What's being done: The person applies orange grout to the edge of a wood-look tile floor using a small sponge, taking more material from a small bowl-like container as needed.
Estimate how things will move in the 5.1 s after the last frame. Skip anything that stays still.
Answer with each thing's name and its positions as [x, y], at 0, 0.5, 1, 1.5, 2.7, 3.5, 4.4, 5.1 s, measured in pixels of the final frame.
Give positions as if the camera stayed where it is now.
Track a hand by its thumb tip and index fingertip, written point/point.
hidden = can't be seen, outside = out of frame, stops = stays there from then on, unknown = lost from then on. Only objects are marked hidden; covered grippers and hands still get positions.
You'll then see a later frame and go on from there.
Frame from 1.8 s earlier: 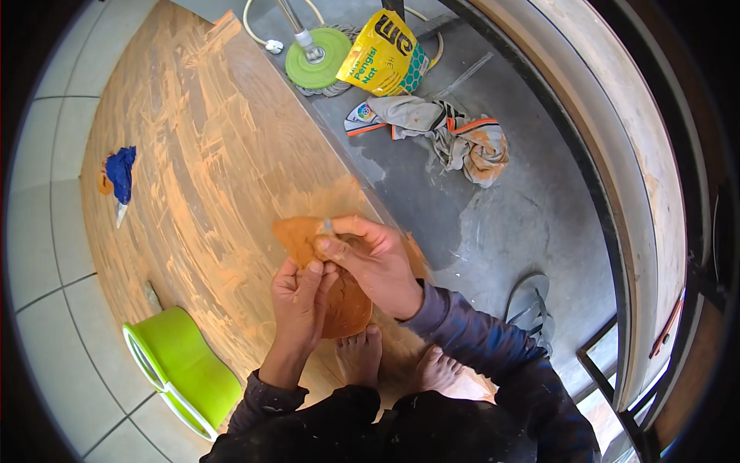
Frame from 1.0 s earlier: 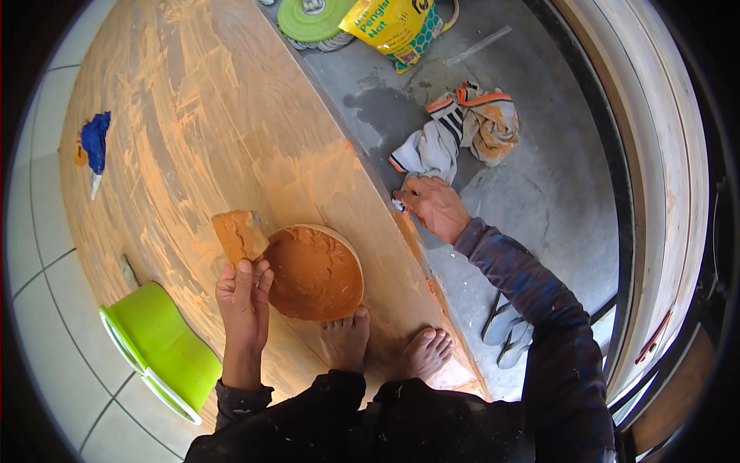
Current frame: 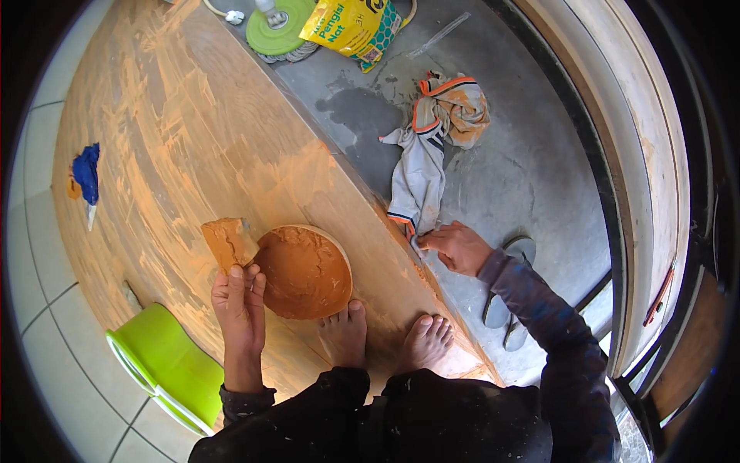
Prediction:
small grout-coated sponge: [229, 242] [233, 240] [232, 238] [220, 242] [257, 230] [258, 220] [364, 234] [362, 174]
gray rag with orange trim: [430, 145] [434, 140] [443, 144] [442, 166] [446, 181] [445, 180] [496, 184] [496, 184]
left hand: [233, 269]/[238, 266] [235, 267]/[239, 264] [234, 265]/[239, 264] [224, 268]/[229, 261] [255, 255]/[258, 249] [257, 247]/[261, 239] [350, 255]/[351, 247] [278, 243]/[265, 212]
right hand: [436, 252]/[421, 242] [393, 199]/[391, 191] [398, 203]/[401, 202] [440, 262]/[438, 258] [416, 246]/[414, 224] [390, 223]/[389, 222] [439, 262]/[427, 232] [375, 202]/[375, 178]

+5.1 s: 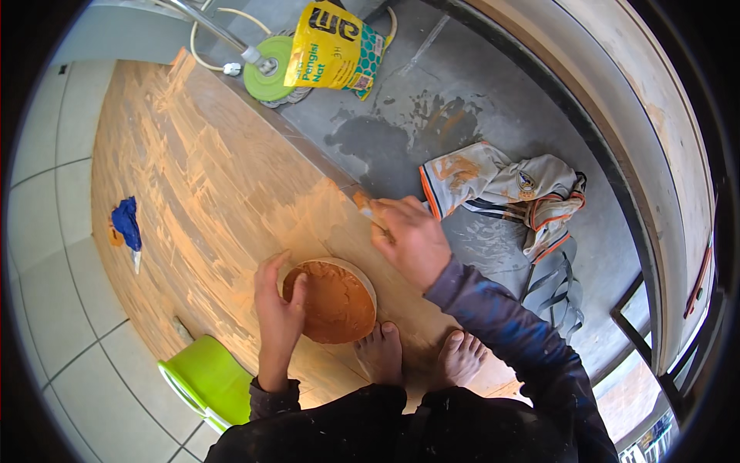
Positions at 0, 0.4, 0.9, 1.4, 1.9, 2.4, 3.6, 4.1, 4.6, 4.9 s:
small grout-coated sponge: [365, 206] [363, 200] [344, 191] [350, 181] [333, 170] [410, 244] [404, 268] [406, 313] [442, 298] [375, 205]
bowl of orange grout: [331, 301] [333, 302] [334, 301] [327, 300] [271, 243] [219, 246] [286, 163] [330, 140] [275, 155] [232, 173]
left hand: [302, 279]/[286, 253] [288, 313]/[289, 301] [294, 319]/[299, 309] [286, 322]/[287, 310] [239, 280]/[239, 269] [198, 298]/[201, 292] [223, 183]/[231, 178] [263, 127]/[274, 124] [208, 158]/[215, 150] [179, 190]/[185, 186]
right hand: [382, 231]/[379, 208] [378, 216]/[377, 207] [362, 214]/[363, 205] [364, 193]/[356, 179] [363, 171]/[347, 159] [424, 245]/[404, 233] [418, 285]/[411, 266] [407, 335]/[412, 324] [437, 305]/[449, 289] [387, 219]/[387, 205]

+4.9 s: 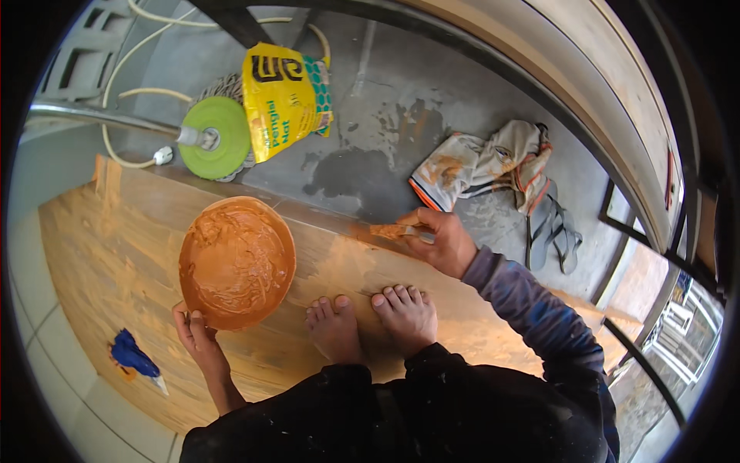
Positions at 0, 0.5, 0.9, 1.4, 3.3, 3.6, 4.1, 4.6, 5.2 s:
small grout-coated sponge: [393, 231] [392, 225] [359, 228] [363, 219] [360, 221] [333, 195] [310, 214] [307, 213] [273, 326]
bowl of orange grout: [237, 263] [251, 277] [246, 276] [241, 276] [239, 274] [238, 280] [233, 294] [244, 276] [267, 283]
left hand: [193, 308]/[195, 300] [205, 320]/[207, 311] [204, 322]/[205, 310] [199, 322]/[202, 312] [198, 323]/[199, 312] [200, 328]/[202, 319] [201, 341]/[202, 333] [205, 322]/[203, 311] [219, 317]/[224, 299]
right hand: [410, 240]/[403, 226] [404, 231]/[397, 221] [367, 228]/[362, 221] [371, 215]/[371, 210] [371, 218]/[368, 208] [346, 195]/[337, 182] [329, 214]/[309, 204] [318, 225]/[301, 201] [292, 321]/[266, 317]

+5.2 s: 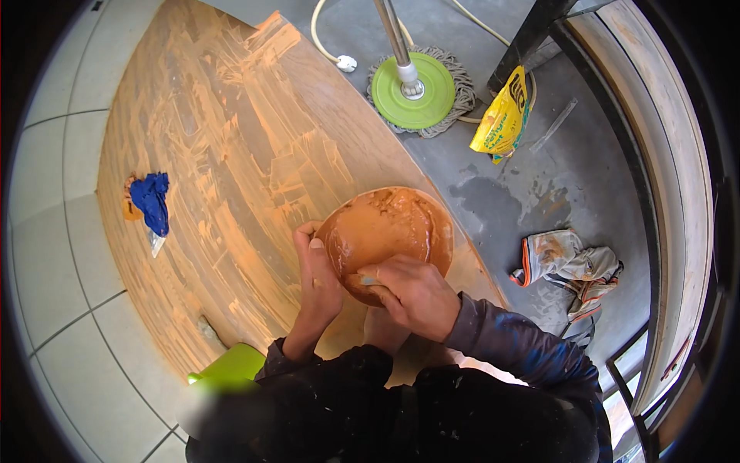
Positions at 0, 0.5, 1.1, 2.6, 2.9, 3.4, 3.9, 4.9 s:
small grout-coated sponge: [365, 281] [478, 229] [454, 225] [448, 205] [489, 258] [471, 231] [473, 261] [435, 188]
bowl of orange grout: [385, 241] [341, 242] [327, 242] [322, 238] [331, 234] [322, 233] [309, 232] [305, 241]
left hand: [315, 238]/[326, 225] [266, 246]/[281, 230] [255, 252]/[269, 239] [255, 247]/[269, 234] [262, 245]/[272, 232] [251, 249]/[264, 236] [245, 246]/[260, 230] [240, 256]/[255, 236]
right hand: [386, 288]/[366, 269] [481, 238]/[479, 220] [463, 241]/[462, 219] [468, 216]/[460, 202] [499, 263]/[495, 249] [483, 250]/[473, 229] [485, 280]/[476, 264] [448, 199]/[445, 185]

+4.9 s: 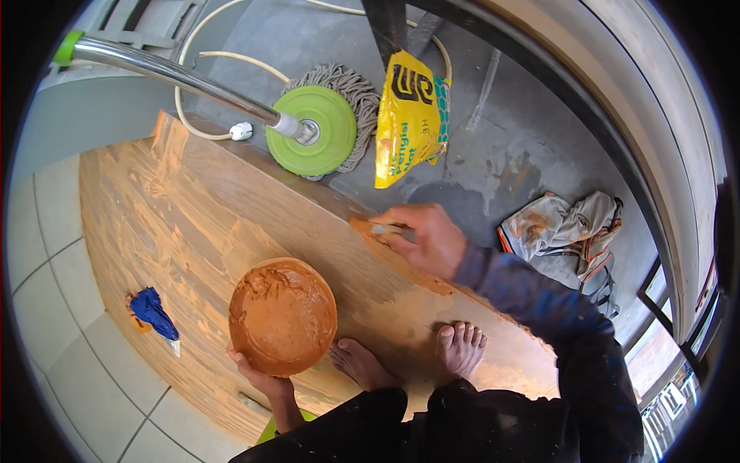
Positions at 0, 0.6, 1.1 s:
small grout-coated sponge: [372, 229] [382, 245] [382, 235]
bowl of orange grout: [282, 317] [271, 314] [270, 304]
left hand: [232, 355]/[239, 330] [221, 347]/[227, 321] [218, 336]/[224, 314]
right hand: [390, 234]/[382, 220] [398, 248]/[389, 230] [396, 236]/[393, 225]

